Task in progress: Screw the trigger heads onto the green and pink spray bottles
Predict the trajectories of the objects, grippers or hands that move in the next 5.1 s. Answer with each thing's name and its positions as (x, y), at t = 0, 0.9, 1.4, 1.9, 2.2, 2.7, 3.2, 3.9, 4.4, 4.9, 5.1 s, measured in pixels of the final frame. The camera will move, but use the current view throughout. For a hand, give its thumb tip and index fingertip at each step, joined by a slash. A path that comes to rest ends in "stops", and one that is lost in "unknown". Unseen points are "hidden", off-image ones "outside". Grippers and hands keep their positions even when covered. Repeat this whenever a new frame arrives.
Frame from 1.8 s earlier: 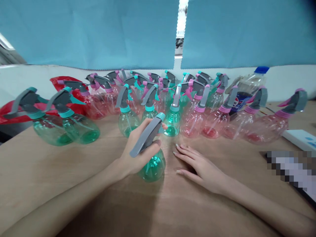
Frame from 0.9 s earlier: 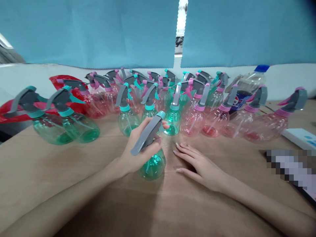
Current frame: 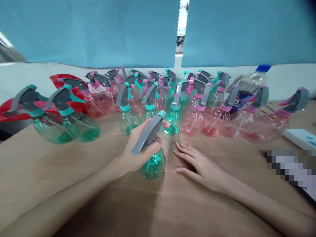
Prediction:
left hand: (162, 139)/(169, 126) (159, 138)/(164, 133) (159, 138)/(162, 137) (160, 137)/(166, 125) (160, 137)/(166, 125) (161, 137)/(165, 125) (162, 136)/(165, 126) (162, 136)/(165, 126) (161, 136)/(165, 125) (160, 138)/(165, 132) (159, 138)/(165, 133)

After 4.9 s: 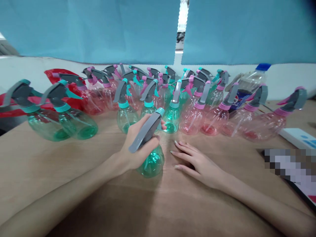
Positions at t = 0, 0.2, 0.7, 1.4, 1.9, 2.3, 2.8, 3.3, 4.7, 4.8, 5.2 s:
green spray bottle with grey trigger head: (150, 149) (149, 149) (149, 149) (149, 150) (149, 149) (149, 149) (149, 149) (148, 150) (147, 154) (147, 155) (144, 158)
left hand: (159, 136)/(164, 130) (157, 135)/(163, 131) (156, 139)/(162, 130) (157, 140)/(165, 126) (158, 138)/(165, 126) (160, 137)/(165, 126) (160, 136)/(164, 127) (157, 138)/(163, 132) (162, 137)/(164, 124) (163, 138)/(163, 123) (160, 153)/(154, 131)
right hand: (178, 168)/(171, 153) (178, 168)/(170, 154) (178, 168)/(171, 153) (178, 168)/(171, 153) (178, 169)/(171, 153) (178, 169)/(171, 153) (178, 168)/(171, 153) (178, 168)/(171, 153) (178, 169)/(171, 154) (178, 169)/(172, 155) (182, 169)/(176, 158)

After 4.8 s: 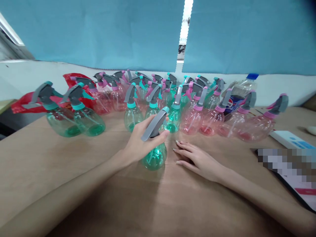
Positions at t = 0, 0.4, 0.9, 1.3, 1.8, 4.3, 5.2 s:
green spray bottle with grey trigger head: (155, 144) (153, 145) (118, 144) (104, 127) (106, 119) (110, 114) (110, 114)
green spray bottle with grey trigger head: (132, 111) (132, 111) (132, 111) (132, 111) (131, 115) (169, 141) (158, 144)
left hand: (167, 132)/(167, 120) (164, 145)/(159, 126) (125, 142)/(122, 133) (111, 124)/(107, 118) (112, 116)/(107, 114) unknown
right hand: (179, 163)/(174, 151) (182, 162)/(177, 154) (153, 134)/(152, 129) (130, 119)/(137, 110) (122, 111)/(132, 108) (163, 144)/(171, 137) (161, 164)/(164, 145)

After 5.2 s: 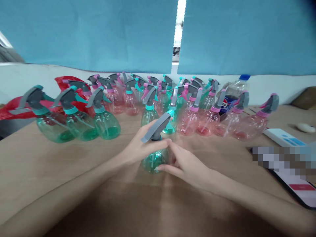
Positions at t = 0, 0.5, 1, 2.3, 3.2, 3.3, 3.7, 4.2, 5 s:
left hand: (169, 141)/(171, 123) (163, 136)/(169, 121) (158, 136)/(163, 132) (162, 134)/(168, 123) (164, 133)/(168, 121) (164, 134)/(168, 121) (163, 134)/(167, 123) (162, 135)/(167, 123) (160, 134)/(165, 129)
right hand: (159, 168)/(161, 147) (172, 161)/(170, 144) (180, 165)/(175, 146) (181, 159)/(175, 146) stops

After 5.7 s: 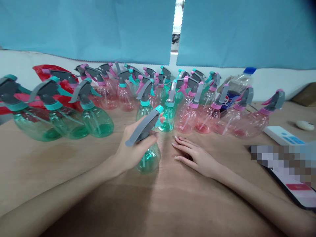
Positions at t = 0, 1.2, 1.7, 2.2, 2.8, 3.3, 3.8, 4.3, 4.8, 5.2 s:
left hand: (158, 134)/(161, 124) (160, 134)/(163, 118) (158, 134)/(162, 123) (155, 135)/(159, 129) (157, 135)/(164, 125) (158, 134)/(158, 129) (158, 133)/(157, 131) (158, 134)/(159, 128) (159, 133)/(162, 127) (157, 133)/(160, 124)

